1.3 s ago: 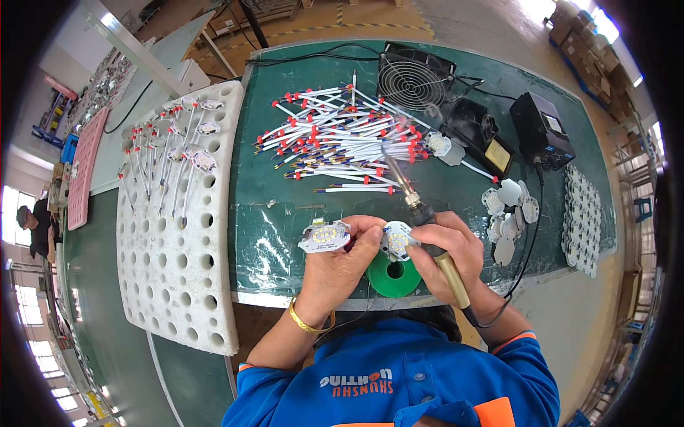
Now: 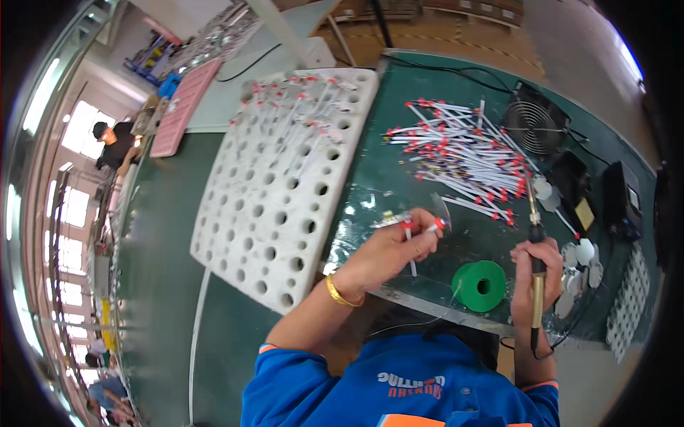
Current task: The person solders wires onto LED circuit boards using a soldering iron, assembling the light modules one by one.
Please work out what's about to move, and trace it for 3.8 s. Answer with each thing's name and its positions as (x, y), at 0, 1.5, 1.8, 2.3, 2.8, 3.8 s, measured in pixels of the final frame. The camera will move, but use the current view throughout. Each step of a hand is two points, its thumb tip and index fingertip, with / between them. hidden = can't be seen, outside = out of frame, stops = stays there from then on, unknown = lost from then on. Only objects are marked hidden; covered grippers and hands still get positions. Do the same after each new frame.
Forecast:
soldering iron with gold handle: (537, 241) (516, 281) (561, 311) (542, 290) (544, 278) (556, 225)
white wire with red grommet: hidden hidden hidden hidden (459, 204) (488, 201)
left hand: (432, 232)/(437, 233) (413, 173)/(432, 158) (474, 196)/(488, 182) (477, 208)/(480, 201) (475, 203)/(477, 200) (497, 211)/(505, 200)
right hand: (517, 250)/(528, 246) (505, 292)/(511, 283) (544, 318)/(555, 311) (524, 302)/(537, 293) (533, 290)/(541, 275) (532, 217)/(554, 211)

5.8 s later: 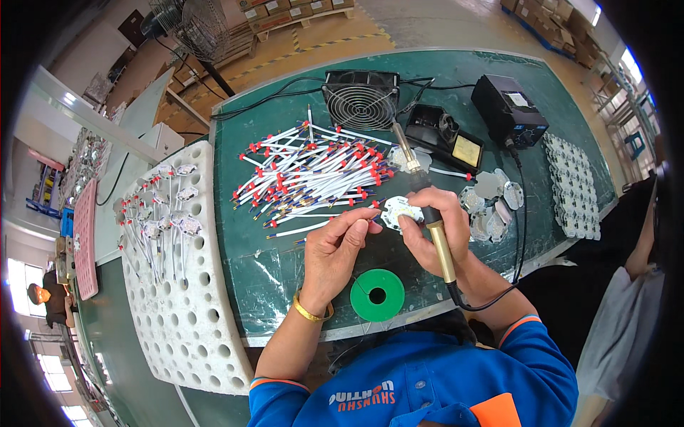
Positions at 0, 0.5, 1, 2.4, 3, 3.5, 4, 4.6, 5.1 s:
soldering iron with gold handle: (430, 208) (424, 212) (405, 219) (409, 216) (444, 297) (433, 314) (433, 313) (423, 313) (414, 222)
white LED circuit board: (401, 212) (397, 215) (384, 219) (384, 226) (356, 246) (359, 254) (358, 253) (356, 253) (366, 248)
white wire with red grommet: (353, 227) (353, 230) (348, 230) (350, 247) (331, 276) (334, 288) (333, 287) (332, 287) (338, 278)
left hand: (366, 222)/(374, 210) (372, 227)/(374, 213) (370, 228)/(365, 219) (372, 244)/(369, 246) (348, 269)/(351, 265) (353, 278)/(354, 272) unknown
right hand: (400, 219)/(415, 199) (400, 217)/(412, 200) (394, 231)/(394, 215) (386, 234)/(385, 206) (454, 337)/(436, 309) (432, 321)/(422, 332) (434, 319)/(420, 330) (426, 324)/(410, 327) (395, 250)/(400, 225)

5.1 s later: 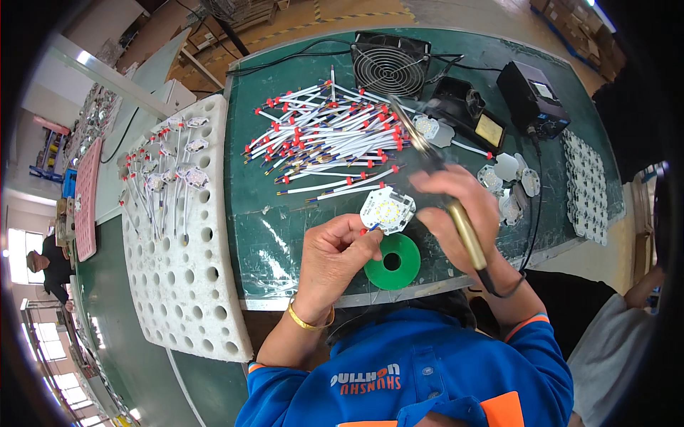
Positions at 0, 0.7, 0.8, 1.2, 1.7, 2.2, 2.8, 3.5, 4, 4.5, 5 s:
soldering iron with gold handle: (442, 187) (425, 205) (426, 206) (426, 211) (424, 219) (461, 272) (448, 286) (447, 281) (424, 218) (434, 212) (433, 191)
white LED circuit board: (387, 210) (392, 215) (394, 219) (395, 221) (395, 231) (391, 242) (392, 242) (391, 238) (395, 232) (402, 234) (412, 226)
white wire with red grommet: (354, 239) (354, 227) (356, 229) (357, 231) (357, 241) (350, 254) (351, 254) (353, 246) (357, 235) (366, 229) (382, 233)
left hand: (377, 234)/(377, 238) (374, 222)/(359, 223) (374, 224)/(361, 225) (377, 224)/(376, 213) (377, 231)/(375, 222) (373, 246)/(373, 238) (372, 246)/(374, 238) (370, 237)/(372, 231) (376, 227)/(379, 223) (382, 215)/(388, 223) (386, 239)/(392, 225)
right hand: (419, 214)/(429, 187) (404, 215)/(414, 211) (402, 218)/(415, 215) (400, 223)/(417, 220) (397, 235)/(416, 228) (457, 307)/(460, 283) (449, 300)/(441, 303) (447, 289)/(439, 289) (406, 240)/(416, 224) (413, 229)/(421, 215) (427, 211)/(438, 191)

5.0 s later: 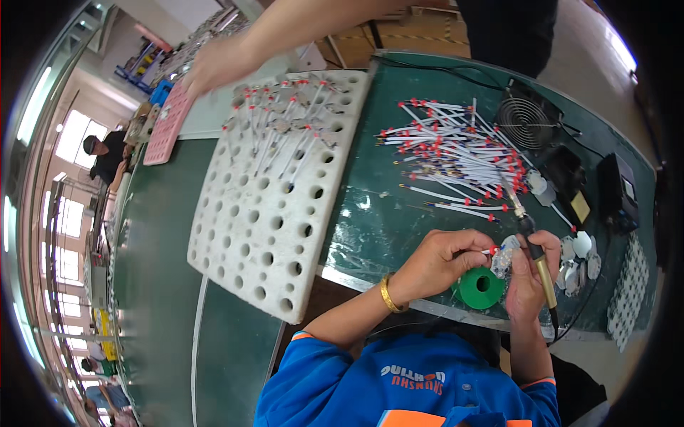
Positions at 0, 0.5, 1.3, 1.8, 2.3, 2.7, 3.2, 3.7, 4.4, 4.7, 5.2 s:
soldering iron with gold handle: (530, 235) (548, 249) (569, 296) (593, 279) (568, 255) (530, 241) (564, 225) (555, 220) (547, 220) (555, 225) (542, 226)
white LED circuit board: (504, 257) (293, 150) hidden hidden hidden hidden hidden hidden hidden hidden hidden
white wire with red grommet: (479, 254) (270, 164) hidden hidden hidden hidden hidden hidden hidden hidden hidden
white LED circuit board: hidden hidden hidden hidden (538, 247) (503, 237) (537, 214) (522, 210) (511, 221) (527, 215) (510, 217)
white wire with red grommet: (462, 209) (462, 209) (462, 209) (463, 212) (474, 211) (477, 213) (482, 221) (485, 233) (484, 234) (485, 225) (475, 228)
left hand: (481, 260)/(489, 250) (282, 159)/(280, 157) (327, 176)/(314, 180) (480, 223)/(484, 213) (494, 216)/(489, 207) (493, 223)/(496, 209) (498, 228)/(500, 217) (497, 225)/(502, 229) (492, 220)/(499, 236) (500, 224)/(501, 225) (495, 233)/(495, 231)
right hand: (520, 250)/(533, 237) (539, 259)/(546, 250) (553, 299)/(564, 295) (584, 281)/(590, 271) (545, 255)/(560, 250) (512, 245)/(528, 234) (537, 229)/(552, 220) (525, 224)/(545, 214) (517, 230)/(538, 221) (525, 229)/(549, 222) (516, 233)/(539, 220)

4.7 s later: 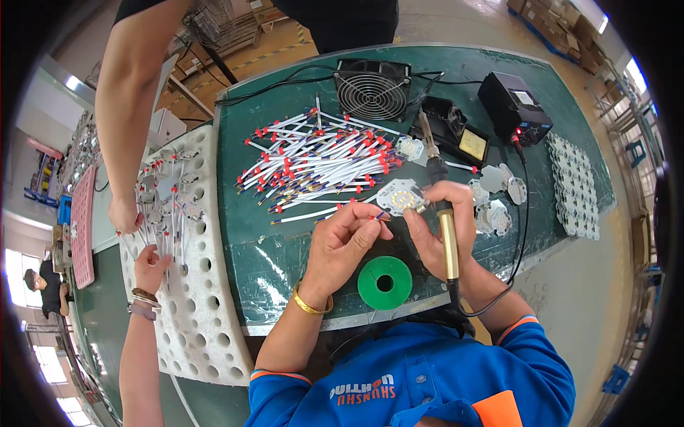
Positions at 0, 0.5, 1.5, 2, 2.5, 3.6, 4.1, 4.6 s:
soldering iron with gold handle: (440, 190) (426, 199) (440, 205) (449, 302) (435, 311) (450, 283) (400, 236) (406, 245)
white LED circuit board: (401, 197) (386, 207) (374, 218) (361, 244) (363, 247) (359, 238) (379, 253) (378, 254)
white wire with red grommet: (363, 227) (357, 233) (348, 246) (343, 276) (343, 278) (344, 280) (343, 269) (342, 271)
left hand: (377, 220)/(383, 217) (380, 228)/(380, 225) (368, 238)/(370, 240) (358, 268)/(359, 268) (361, 271)/(359, 275) (356, 260)/(358, 268) (367, 259)/(360, 240) (365, 265)/(363, 246)
right hand: (408, 210)/(430, 192) (400, 219)/(416, 196) (404, 233)/(424, 210) (459, 345)/(443, 308) (436, 321)/(426, 324) (444, 290)/(440, 289) (391, 252)/(392, 246) (385, 255)/(393, 254)

